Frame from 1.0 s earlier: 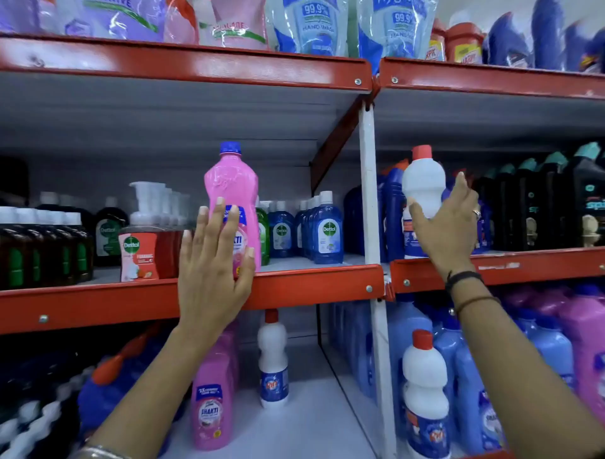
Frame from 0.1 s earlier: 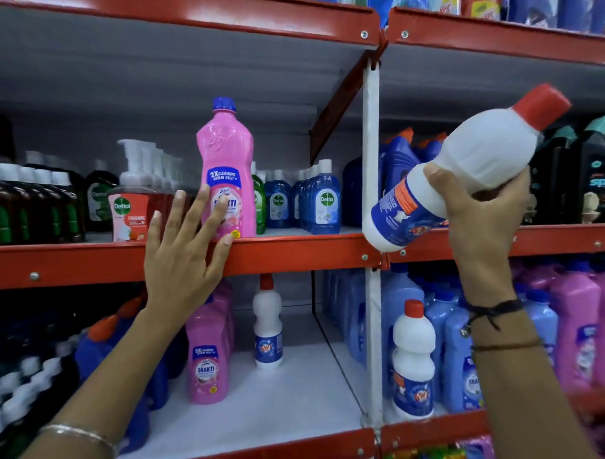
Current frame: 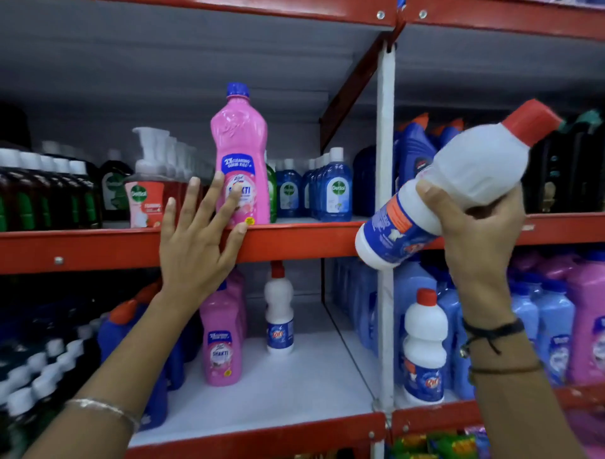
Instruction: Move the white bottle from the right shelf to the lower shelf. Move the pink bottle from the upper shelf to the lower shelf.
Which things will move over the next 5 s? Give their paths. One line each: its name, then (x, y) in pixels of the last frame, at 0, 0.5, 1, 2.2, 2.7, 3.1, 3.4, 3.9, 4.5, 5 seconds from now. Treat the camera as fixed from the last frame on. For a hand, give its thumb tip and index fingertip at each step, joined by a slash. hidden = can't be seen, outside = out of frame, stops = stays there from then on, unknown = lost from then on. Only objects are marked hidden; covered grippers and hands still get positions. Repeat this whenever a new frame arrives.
white bottle with red cap: (454, 185) (295, 321) (279, 328) (272, 323) stops
white bottle with red cap: (424, 347) (424, 347) (424, 347) (422, 341) (429, 345) (394, 330) (305, 346) (277, 350) stops
left hand: (242, 223)/(233, 188) (240, 229)/(232, 190) (240, 228)/(233, 190) (238, 229)/(231, 190) (238, 230)/(230, 190) (238, 230)/(230, 191) (239, 230)/(231, 192) (240, 229)/(232, 193) (173, 234)/(162, 194) (169, 238)/(162, 200)
right hand: (425, 180)/(471, 163) (273, 325)/(310, 303) (261, 324)/(291, 314) (408, 328)/(450, 316) (411, 339)/(448, 325) (376, 327)/(415, 310) (288, 344)/(326, 321) (258, 346)/(295, 326) (247, 243)/(289, 220) (208, 180)/(265, 163)

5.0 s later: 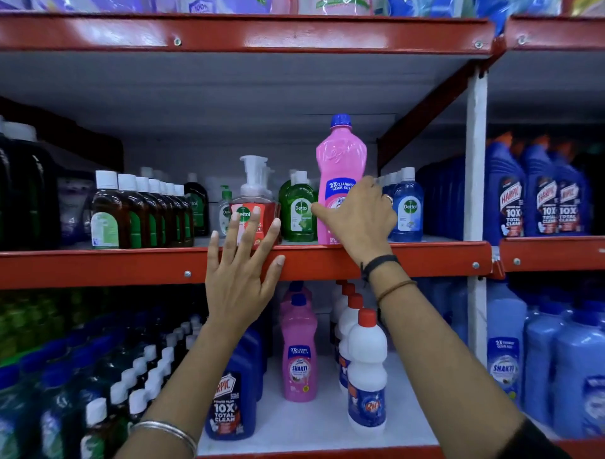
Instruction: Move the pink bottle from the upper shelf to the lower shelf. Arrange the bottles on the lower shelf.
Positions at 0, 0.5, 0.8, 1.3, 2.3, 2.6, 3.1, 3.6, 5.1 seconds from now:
pink Shakti bottle with blue cap: (340, 180) (411, 178) (372, 290) (306, 366) (301, 370) stops
left hand: (279, 255)/(272, 220) (263, 261)/(255, 227) (259, 260)/(254, 227) (257, 259)/(254, 227) (307, 349)/(310, 317) (342, 376)/(353, 359) (337, 376)/(349, 362) (319, 397)/(328, 376) (177, 392)/(202, 360)
right hand: (313, 201)/(361, 185) (358, 196)/(397, 184) (322, 317)/(365, 288) (278, 383)/(317, 360) (398, 374)/(392, 355) (419, 370)/(381, 370) (419, 368)/(377, 375) (416, 404)/(387, 392) (262, 385)/(252, 362)

